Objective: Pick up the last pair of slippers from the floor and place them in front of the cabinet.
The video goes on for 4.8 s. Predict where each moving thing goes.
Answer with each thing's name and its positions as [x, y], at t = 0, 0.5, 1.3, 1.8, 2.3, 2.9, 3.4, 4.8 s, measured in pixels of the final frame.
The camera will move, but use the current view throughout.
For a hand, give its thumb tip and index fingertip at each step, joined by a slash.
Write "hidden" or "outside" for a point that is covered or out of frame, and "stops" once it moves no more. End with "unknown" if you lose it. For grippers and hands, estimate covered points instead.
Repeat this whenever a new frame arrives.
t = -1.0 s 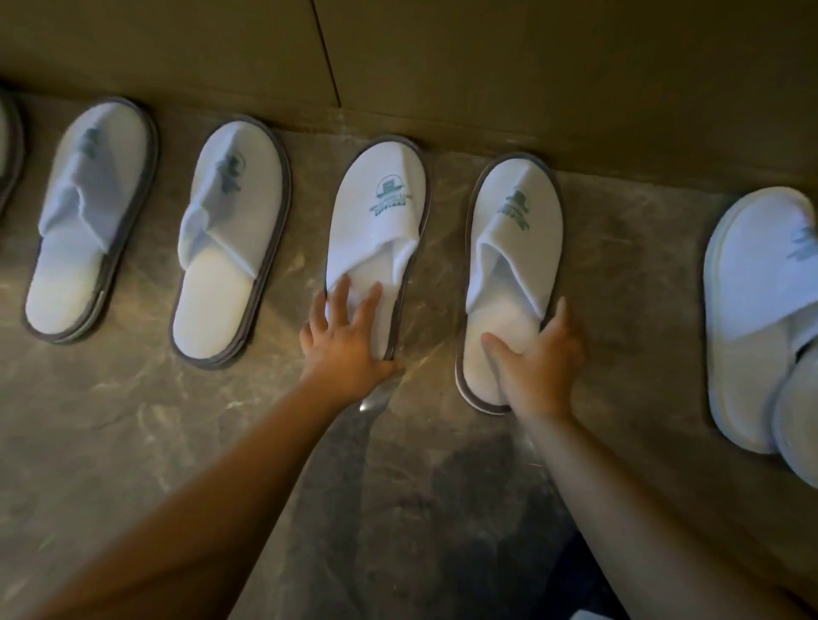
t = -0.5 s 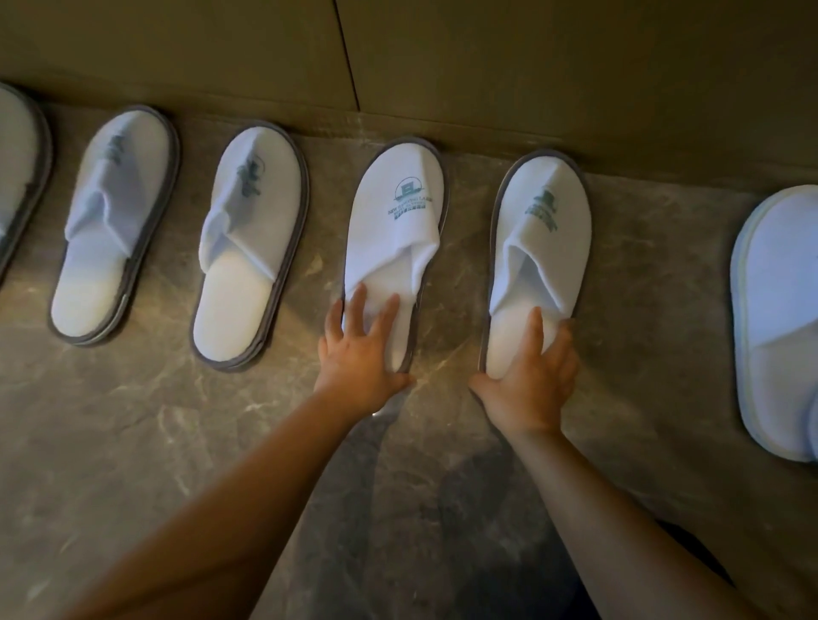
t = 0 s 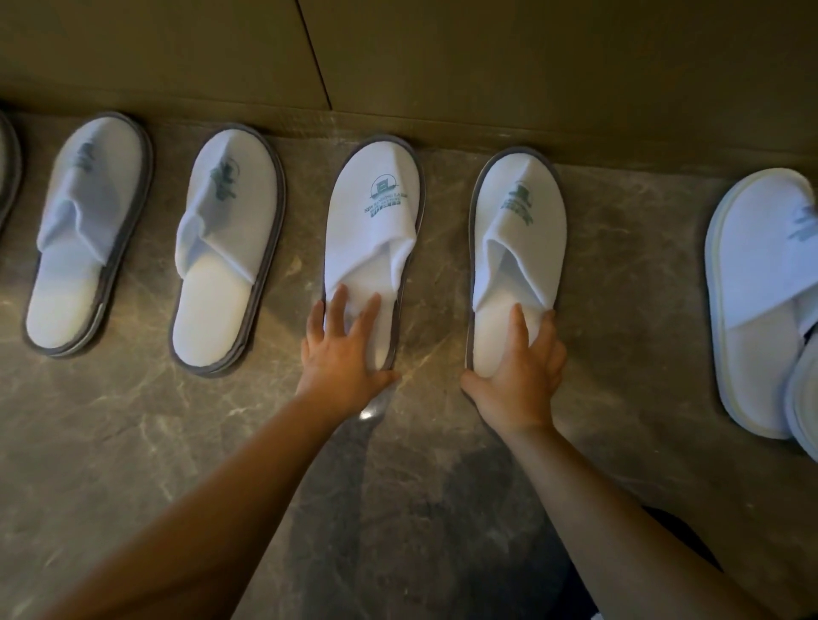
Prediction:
white slipper with cream trim: [763, 304] [763, 304] [761, 292] [677, 285] [658, 280] [665, 286] stops
white slipper with cream trim: [805, 399] [805, 399] [805, 399] [805, 399] [805, 399] [805, 399] outside outside
left hand: [399, 370]/[371, 287] [513, 406]/[521, 314] [524, 406]/[539, 318] [533, 403]/[544, 319] [533, 402]/[544, 320] [609, 409]/[605, 328] [695, 414]/[713, 327] [699, 430]/[699, 335]
right hand: [460, 367]/[513, 301] [587, 349]/[641, 310] [701, 386]/[777, 363] [619, 376]/[696, 334] [602, 375]/[680, 331] [706, 383]/[770, 346] outside [760, 367]/outside

